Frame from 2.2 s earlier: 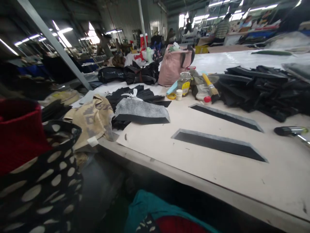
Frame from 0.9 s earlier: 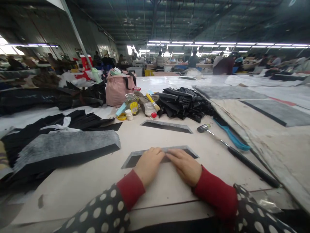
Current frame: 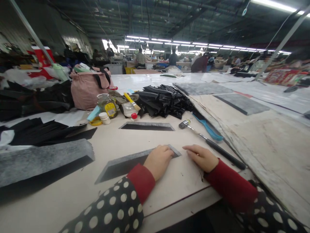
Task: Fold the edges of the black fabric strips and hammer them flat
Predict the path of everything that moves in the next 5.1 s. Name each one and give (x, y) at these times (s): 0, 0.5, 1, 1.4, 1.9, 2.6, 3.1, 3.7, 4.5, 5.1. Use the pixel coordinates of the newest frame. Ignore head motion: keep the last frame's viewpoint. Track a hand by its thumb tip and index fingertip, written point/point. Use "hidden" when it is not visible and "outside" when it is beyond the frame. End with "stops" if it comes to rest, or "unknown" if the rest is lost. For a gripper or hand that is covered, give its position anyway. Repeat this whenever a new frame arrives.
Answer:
left hand: (171, 157)/(174, 157) (172, 158)/(177, 157) (171, 157)/(176, 156) (170, 156)/(172, 154) (171, 159)/(175, 152) (171, 159)/(174, 155) (171, 156)/(171, 154) (169, 157)/(165, 142) (159, 147)/(163, 146) (160, 149)/(162, 151)
right hand: (186, 152)/(180, 150) (178, 149)/(177, 152) (178, 153)/(173, 152) (177, 154)/(172, 153) (179, 157)/(174, 154) (179, 160)/(175, 156) (185, 162)/(178, 160) (167, 146)/(167, 149) (171, 148)/(165, 146) (171, 150)/(165, 150)

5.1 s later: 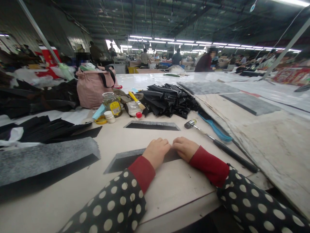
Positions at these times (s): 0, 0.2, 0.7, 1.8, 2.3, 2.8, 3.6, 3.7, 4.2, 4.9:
black fabric strip with grey edges: (143, 158) (144, 159) (153, 159) (153, 160) (152, 159) (150, 160) (146, 162) (146, 161) (145, 163) (142, 164)
left hand: (166, 149)/(168, 151) (164, 149)/(168, 150) (161, 149)/(166, 148) (154, 152)/(159, 152) (146, 153)/(152, 152) (143, 154)/(149, 152) (131, 158)/(138, 154) (128, 159)/(135, 155) (127, 160)/(135, 161) (120, 164)/(129, 164)
right hand: (178, 150)/(172, 150) (174, 152)/(173, 152) (175, 149)/(169, 146) (167, 153)/(162, 152) (160, 154)/(158, 152) (153, 156)/(156, 156) (147, 158)/(148, 159) (147, 157)/(145, 157) (144, 161)/(140, 162) (139, 162)/(132, 162)

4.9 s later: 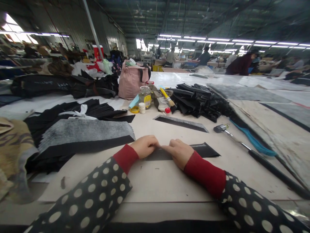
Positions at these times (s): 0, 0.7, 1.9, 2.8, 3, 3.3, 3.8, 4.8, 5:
black fabric strip with grey edges: (172, 153) (180, 154) (188, 182) (188, 183) (189, 183) (190, 184) stops
left hand: (154, 147)/(160, 149) (158, 154)/(160, 151) (169, 145)/(174, 142) (167, 141)/(171, 144) (167, 143)/(171, 145) (165, 139)/(171, 140) (172, 146)/(177, 143) (178, 149)/(177, 149) (178, 149)/(177, 147)
right hand: (170, 151)/(163, 149) (193, 152)/(187, 150) (178, 149)/(176, 145) (179, 146)/(173, 145) (180, 148)/(174, 147) (180, 148)/(174, 147) (186, 142)/(181, 141) (187, 146)/(182, 146) (185, 149)/(188, 151)

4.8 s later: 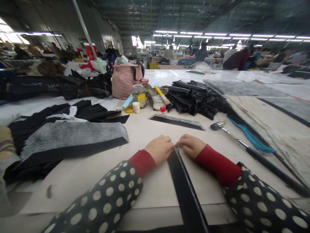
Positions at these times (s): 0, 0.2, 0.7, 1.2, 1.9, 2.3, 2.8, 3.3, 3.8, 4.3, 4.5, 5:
black fabric strip with grey edges: (185, 189) (184, 188) (193, 185) (183, 154) (183, 151) (182, 151) (184, 151) (178, 149) (183, 153) (180, 152) (177, 152) (179, 151)
mallet with black grip: (246, 148) (246, 148) (246, 148) (246, 148) (246, 148) (246, 148) (246, 148) (246, 148) (243, 144) (194, 144) (186, 155) (207, 147)
left hand: (172, 149)/(171, 150) (172, 150)/(172, 147) (169, 147)/(169, 148) (157, 137)/(158, 138) (158, 138)/(159, 140) (156, 139)/(159, 138) (155, 139)/(158, 142) (155, 144)/(159, 144) (155, 144)/(157, 144) stops
right hand: (181, 146)/(176, 147) (179, 150)/(183, 151) (176, 154)/(178, 152) (165, 140)/(163, 136) (165, 144)/(162, 140) (165, 144)/(161, 140) (164, 143)/(161, 142) (193, 141)/(188, 134) (235, 144)/(232, 140) (189, 150)/(183, 138) (185, 154)/(178, 144) (203, 156)/(195, 142)

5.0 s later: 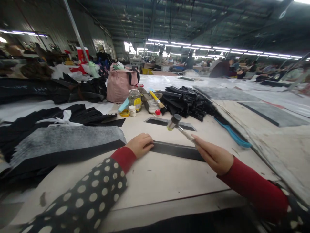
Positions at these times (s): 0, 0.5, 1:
mallet with black grip: (199, 144) (218, 160) (233, 167)
right hand: (196, 153)/(188, 141) (221, 165)/(211, 152) (236, 167)/(225, 154)

